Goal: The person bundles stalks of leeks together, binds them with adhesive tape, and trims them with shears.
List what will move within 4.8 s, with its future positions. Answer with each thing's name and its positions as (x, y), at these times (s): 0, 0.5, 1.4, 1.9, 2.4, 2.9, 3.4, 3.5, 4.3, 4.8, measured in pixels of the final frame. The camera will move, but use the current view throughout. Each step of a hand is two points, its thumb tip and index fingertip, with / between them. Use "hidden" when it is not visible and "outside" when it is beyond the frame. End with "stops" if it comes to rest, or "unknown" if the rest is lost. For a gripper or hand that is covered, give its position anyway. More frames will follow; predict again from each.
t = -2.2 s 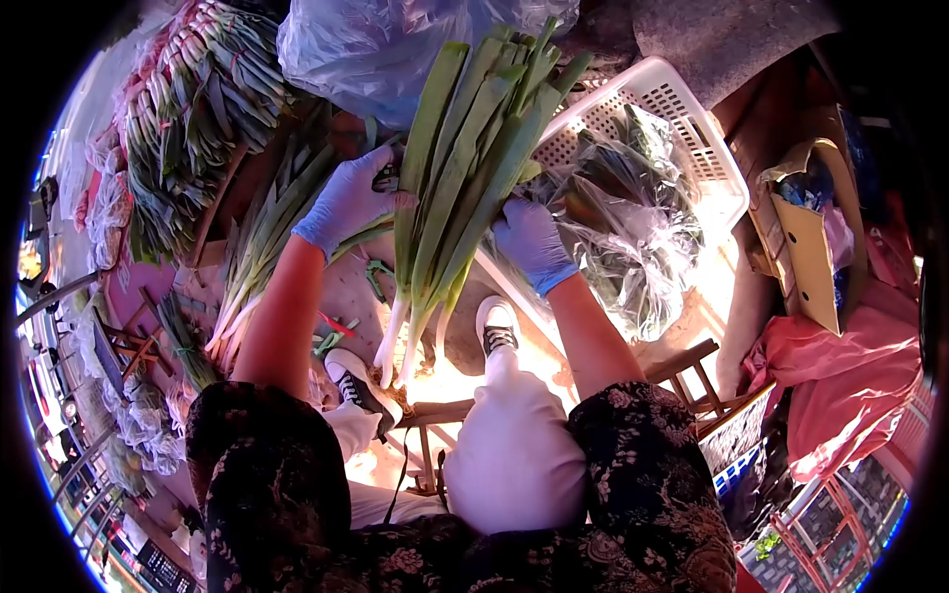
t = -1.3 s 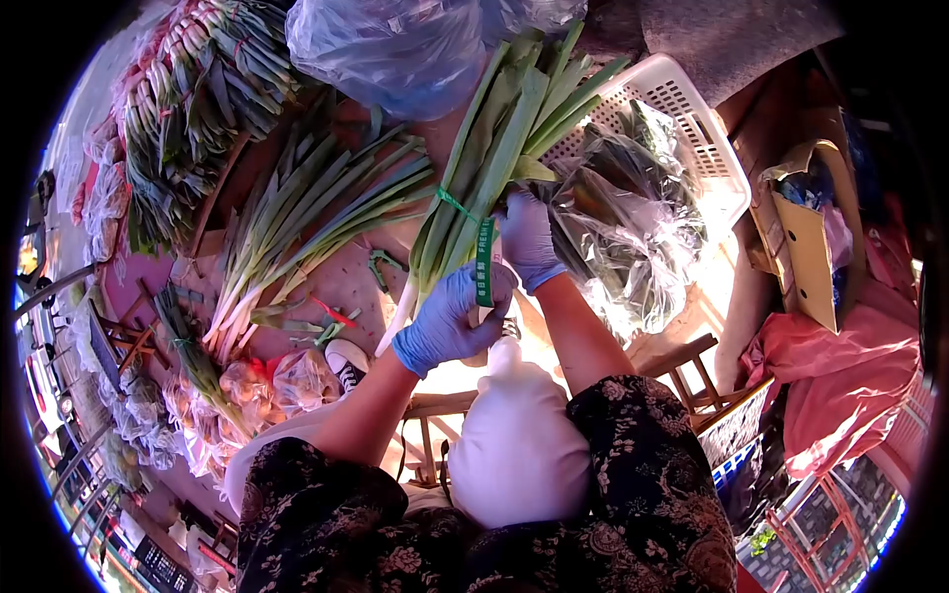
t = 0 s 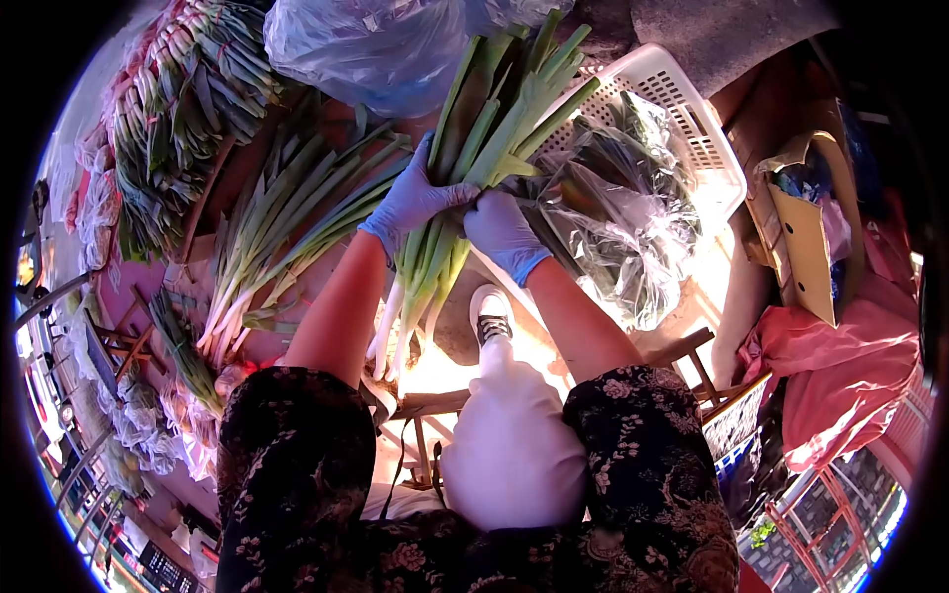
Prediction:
bundle of leeks: (449, 208) (458, 220) (461, 212) (463, 213) (455, 216) (458, 221) (460, 223) (458, 222) (262, 374) (242, 464)
roll of green tape: hidden (491, 264) (508, 217) (502, 223) (502, 225) (502, 226) (501, 228) (500, 230) (337, 437) hidden
left hand: (475, 190)/(449, 136) (467, 235)/(452, 154) (485, 200)/(487, 189) (485, 206)/(489, 192) (470, 210)/(473, 185) (471, 206)/(465, 182) (467, 206)/(468, 185) (467, 206)/(469, 183) (259, 380)/(247, 347) (240, 501)/(214, 460)
right hand: (463, 209)/(465, 209) (479, 208)/(474, 215) (468, 228)/(467, 223) (462, 240)/(462, 220) (463, 250)/(470, 209) (489, 231)/(492, 226) (529, 226)/(511, 226) (524, 231)/(517, 227) (348, 455)/(332, 430) (268, 423)/(271, 399)

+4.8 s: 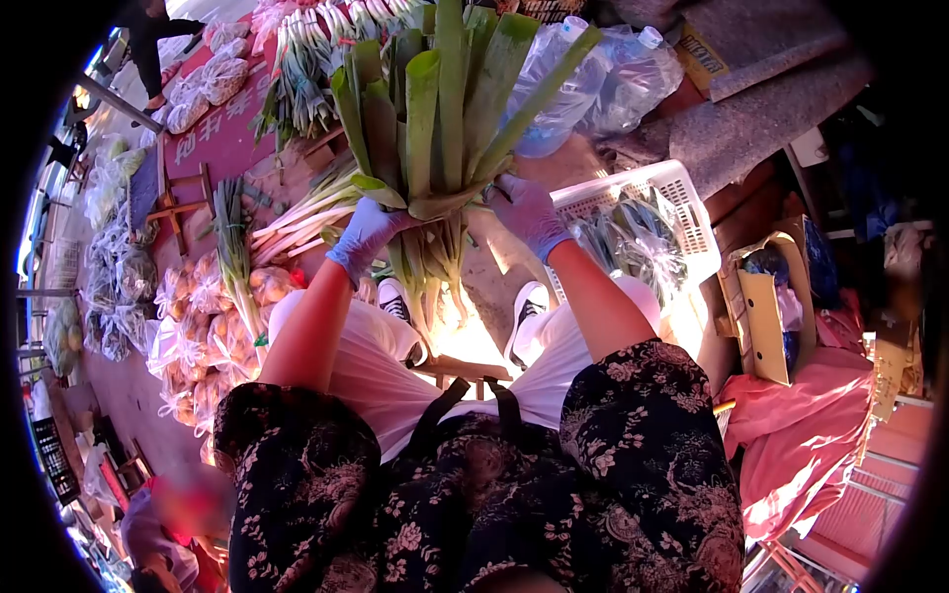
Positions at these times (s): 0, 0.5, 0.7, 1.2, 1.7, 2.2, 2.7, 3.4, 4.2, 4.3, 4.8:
bundle of leeks: (427, 215) (427, 221) (430, 225) (457, 197) (514, 180) (495, 172) (474, 171) (552, 202) (554, 202) (554, 202) (543, 204)
roll of green tape: hidden hidden hidden (422, 173) (455, 165) (546, 206) (560, 219) (575, 234) (596, 233) (598, 213) (581, 200)
left hand: (428, 220)/(424, 190) (371, 193)/(416, 174) (364, 166)/(416, 161) (412, 152)/(408, 144) (435, 147)/(442, 137) (554, 186)/(564, 197) (560, 202)/(561, 194) (574, 223)/(582, 231) (595, 230)/(603, 236) (581, 237)/(573, 235) (547, 179)/(550, 190)
right hand: (490, 192)/(491, 188) (450, 175)/(434, 164) (464, 140)/(437, 140) (490, 166)/(478, 149) (511, 150)/(514, 137) (504, 150)/(506, 138) (492, 151)/(496, 139) (565, 190)/(567, 197) (597, 217)/(592, 217) (596, 209)/(593, 208) (574, 192)/(573, 191)

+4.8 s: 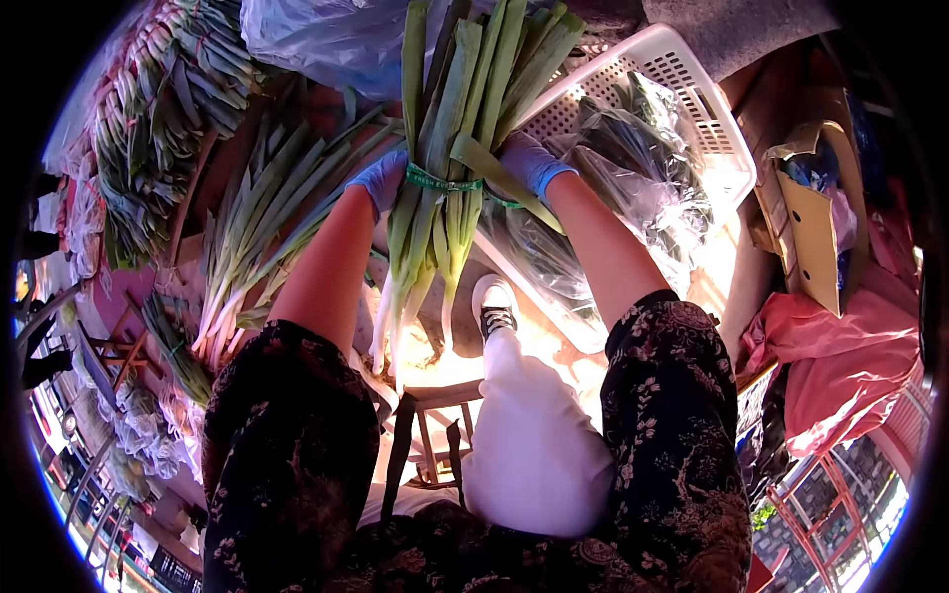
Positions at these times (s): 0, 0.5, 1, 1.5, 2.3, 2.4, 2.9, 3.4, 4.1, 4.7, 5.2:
bundle of leeks: (442, 196) (460, 248) (465, 207) (436, 219) (408, 218) (424, 210) (425, 218) (432, 214) (441, 194) (442, 212) (442, 212)
roll of green tape: (495, 182) (450, 176) (404, 171) (397, 185) (393, 239) (391, 230) (387, 216) (391, 204) (393, 213) (382, 239) (387, 248)
green-handled shears: (365, 256) (365, 256) (365, 256) (365, 256) (365, 256) (365, 256) (364, 250) (320, 255) (414, 219) (479, 303) (432, 276)
left hand: (431, 155)/(446, 164) (457, 172)/(473, 168) (383, 173)/(402, 167) (367, 174)/(387, 163) (392, 260)/(410, 252) (387, 255)/(407, 251) (379, 259)/(359, 266) (326, 273)/(335, 265) (427, 265)/(406, 235) (369, 235)/(387, 222) (367, 245)/(390, 247)
right hand: (483, 159)/(485, 149) (489, 157)/(483, 153) (544, 139)/(508, 141) (474, 191)/(452, 162) (433, 250)/(395, 225) (426, 246)/(399, 229) (417, 242)/(406, 226) (419, 240)/(409, 218) (416, 230)/(410, 203) (460, 294)/(450, 291) (423, 257)/(414, 266)

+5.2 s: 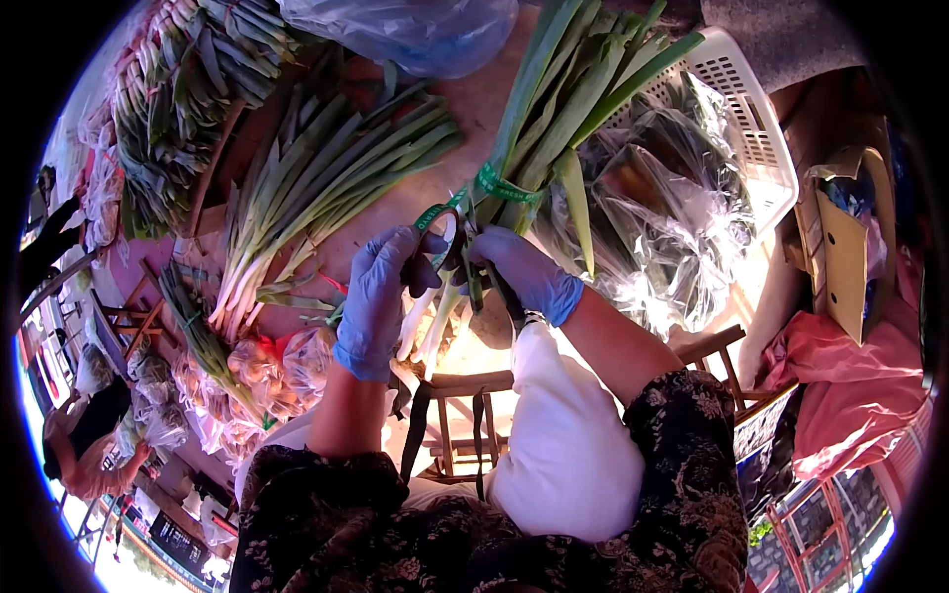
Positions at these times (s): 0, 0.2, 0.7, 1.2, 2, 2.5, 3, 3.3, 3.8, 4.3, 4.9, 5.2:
bundle of leeks: (501, 205) (501, 205) (501, 205) (501, 205) (625, 108) (587, 127) (583, 98) (577, 100) (578, 95) (551, 135) stops
roll of green tape: (433, 237) (436, 258) (442, 249) (435, 222) (537, 135) (468, 207) (461, 265) (460, 263) (457, 260) (449, 251) (440, 240) (459, 223)
green-handled shears: (477, 270) (494, 257) (492, 252) (502, 300) (620, 216) (605, 226) (533, 297) (525, 307) (529, 319) (514, 312) (512, 298) (510, 301)
left hand: (411, 233)/(436, 236) (419, 252)/(437, 246) (445, 227)/(456, 238) (434, 221)/(437, 220) (533, 127)/(539, 131) (465, 186)/(478, 190) (493, 291)/(467, 265) (492, 287)/(470, 268) (489, 278)/(475, 253) (493, 289)/(478, 251) (474, 248)/(466, 250) (491, 225)/(483, 229)
right hand: (469, 248)/(457, 257) (481, 245)/(463, 246) (477, 232)/(475, 253) (495, 311)/(502, 294) (593, 180)/(590, 193) (595, 191)/(588, 190) (517, 254)/(517, 250) (507, 269)/(508, 265) (495, 277)/(506, 275) (489, 272)/(502, 279) (483, 256)/(492, 245) (486, 256)/(496, 245)

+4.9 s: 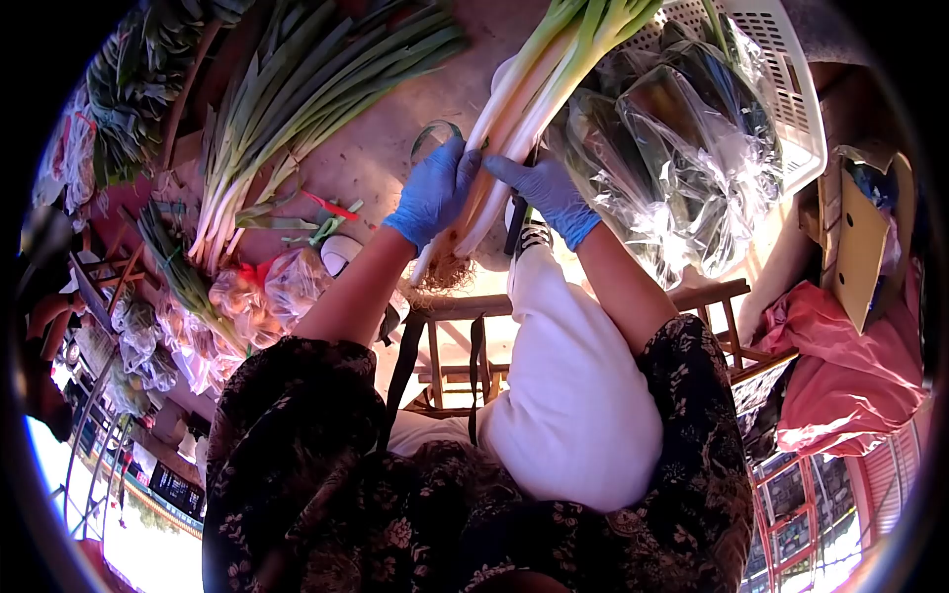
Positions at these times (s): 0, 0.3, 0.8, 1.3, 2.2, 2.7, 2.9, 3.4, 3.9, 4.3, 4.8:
bundle of leeks: (578, 33) (588, 34) (617, 1) (624, 0) (606, 2) (606, 2) (606, 2) (606, 2) (605, 17) stops
roll of green tape: (437, 145) (461, 126) (477, 117) (464, 136) (434, 125) (387, 159) (400, 190) (441, 173) (457, 160) (469, 151) hidden
green-handled shears: (519, 215) (516, 218) (527, 222) (598, 148) (707, 172) stops
left hand: (478, 155)/(468, 158) (500, 129)/(489, 135) (492, 121)/(486, 121) (537, 184)/(485, 133) (446, 152)/(446, 140) (403, 177)/(391, 128) (421, 211)/(435, 174) (441, 171)/(450, 161) (472, 179)/(483, 169) (478, 182)/(484, 176) (489, 180)/(499, 167)
right hand: (488, 164)/(498, 155) (492, 165)/(502, 155) (501, 172)/(509, 151) (617, 139)/(624, 122) (460, 131)/(458, 112) (548, 164)/(554, 166) (571, 187)/(570, 187) (543, 191)/(542, 190) (532, 184)/(533, 184) (515, 185)/(508, 171) (511, 178)/(500, 167)

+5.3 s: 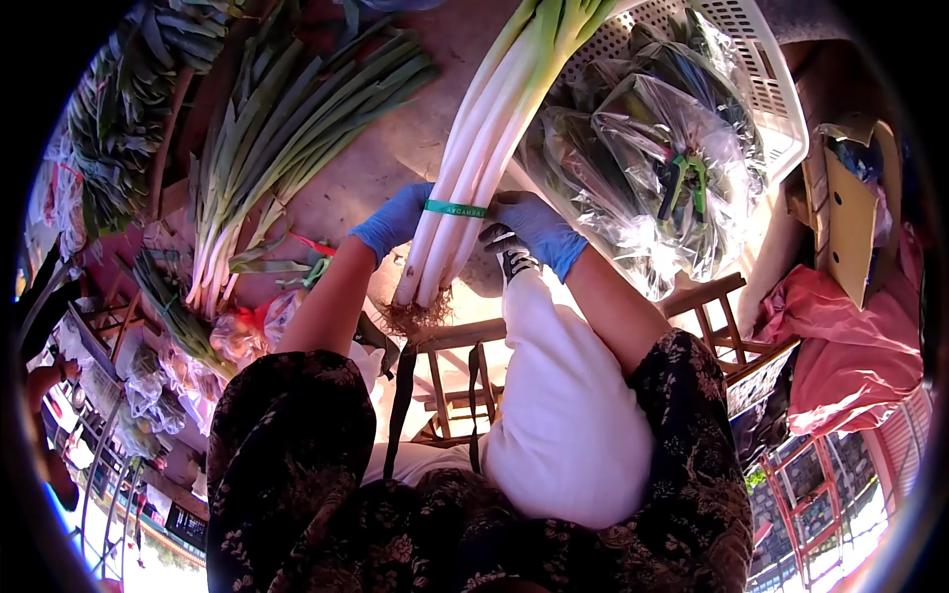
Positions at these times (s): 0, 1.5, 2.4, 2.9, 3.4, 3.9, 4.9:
bundle of leeks: (552, 33) (555, 33) (526, 40) (517, 37) (522, 36) (514, 33) (487, 31)
roll of green tape: hidden (453, 210) (438, 228) (445, 224) (459, 208) (487, 218) hidden
left hand: (445, 212)/(455, 203) (450, 195)/(440, 186) (436, 188)/(440, 193) (434, 179)/(440, 189) (436, 175)/(432, 188) (433, 173)/(429, 189) (433, 185)/(384, 160)
right hand: (480, 207)/(478, 213) (446, 206)/(450, 206) (454, 188)/(458, 207) (459, 206)/(464, 168) (443, 183)/(460, 200) (472, 224)/(474, 232) (326, 128)/(325, 120)

